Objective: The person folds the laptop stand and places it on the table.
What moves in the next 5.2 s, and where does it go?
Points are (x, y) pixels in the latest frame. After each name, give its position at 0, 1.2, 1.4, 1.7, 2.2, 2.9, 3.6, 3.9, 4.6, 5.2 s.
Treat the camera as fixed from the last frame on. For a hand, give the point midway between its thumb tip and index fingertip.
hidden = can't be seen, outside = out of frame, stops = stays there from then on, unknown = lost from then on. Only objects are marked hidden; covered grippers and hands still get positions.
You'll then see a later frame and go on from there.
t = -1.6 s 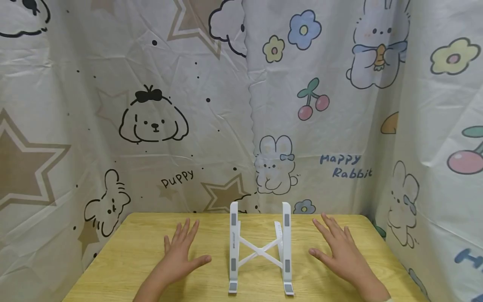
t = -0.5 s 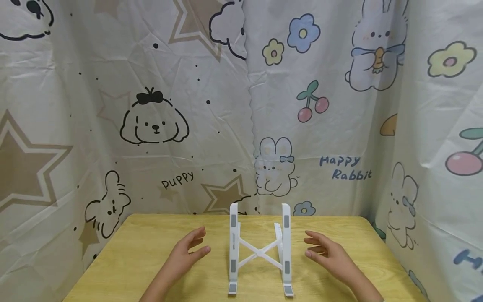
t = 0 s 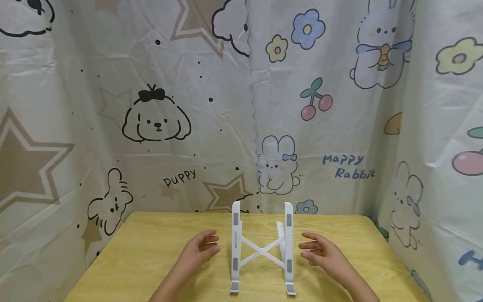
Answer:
left hand: (219, 237) (233, 241) (234, 241) (234, 243) (235, 244) (236, 244) (240, 243) (241, 243) (244, 242) (248, 242)
right hand: (299, 240) (290, 246) (289, 246) (289, 246) (289, 247) (288, 247) (285, 248) (284, 248) (280, 247) (277, 247)

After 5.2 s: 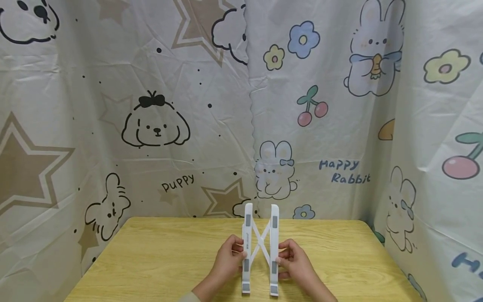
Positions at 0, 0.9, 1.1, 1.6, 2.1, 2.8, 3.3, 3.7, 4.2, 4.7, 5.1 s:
left hand: (246, 246) (250, 246) (251, 246) (252, 246) (253, 247) (252, 253) (252, 269) (250, 273) stops
right hand: (275, 251) (268, 250) (267, 250) (264, 252) (263, 251) (267, 243) (268, 216) (263, 203) (260, 207) (263, 207) (267, 208)

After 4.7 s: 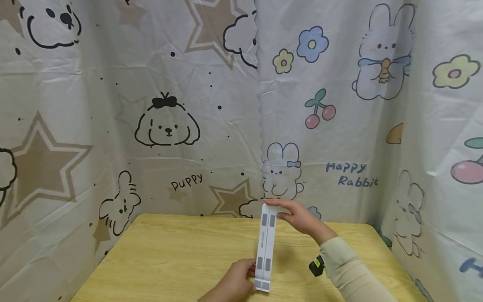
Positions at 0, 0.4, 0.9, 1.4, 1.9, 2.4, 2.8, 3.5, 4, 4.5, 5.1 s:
white folding laptop stand: (266, 247) (269, 247) (269, 247) (273, 248) (276, 248) (276, 248) (276, 248) (283, 254) (285, 255) (287, 257) (289, 261)
left hand: (255, 272) (255, 271) (259, 271) (261, 270) (257, 270) (264, 277) (261, 278) (260, 275) (261, 275) (261, 273) (262, 271)
right hand: (269, 207) (274, 208) (272, 206) (278, 208) (282, 209) (283, 210) (283, 210) (294, 216) (297, 220) (300, 223) (304, 230)

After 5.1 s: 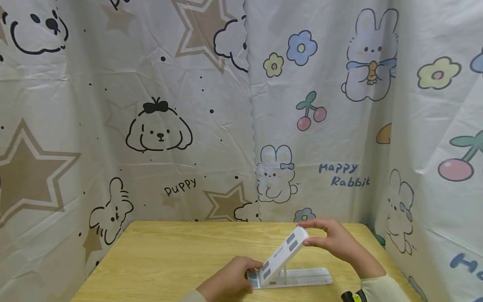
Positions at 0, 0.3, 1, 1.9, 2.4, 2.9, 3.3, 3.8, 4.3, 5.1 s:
left hand: (258, 275) (262, 272) (294, 237) (299, 236) (298, 235) (297, 234) (295, 232) (292, 231) (289, 229) (285, 228)
right hand: (298, 232) (298, 231) (314, 252) (319, 269) (319, 276) (321, 278) (320, 280) (317, 278) (311, 282) (306, 283)

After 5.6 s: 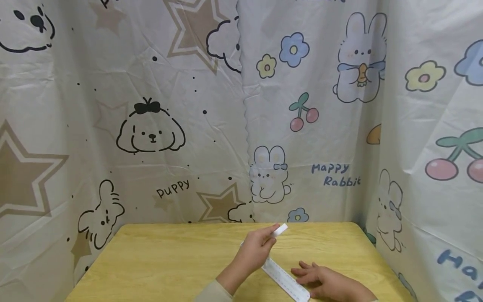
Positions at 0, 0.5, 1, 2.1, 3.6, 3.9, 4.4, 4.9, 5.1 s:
white folding laptop stand: (271, 262) (269, 262) (269, 261) (267, 261) (260, 259) stops
left hand: (277, 229) (275, 229) (273, 229) (271, 228) (261, 227) (261, 226) (253, 231) (250, 245) (251, 247)
right hand: (296, 282) (291, 283) (287, 284) (280, 284) (265, 286) (266, 283) (269, 264) (268, 253) (266, 251)

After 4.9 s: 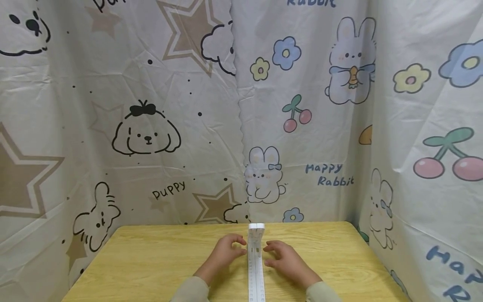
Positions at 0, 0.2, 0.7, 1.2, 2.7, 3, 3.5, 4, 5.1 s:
left hand: (246, 245) (247, 247) (248, 252) (249, 255) (250, 262) (249, 259) (249, 258) (247, 246) (250, 244)
right hand: (263, 252) (261, 250) (259, 251) (257, 251) (257, 260) (257, 258) (257, 257) (257, 247) (256, 244)

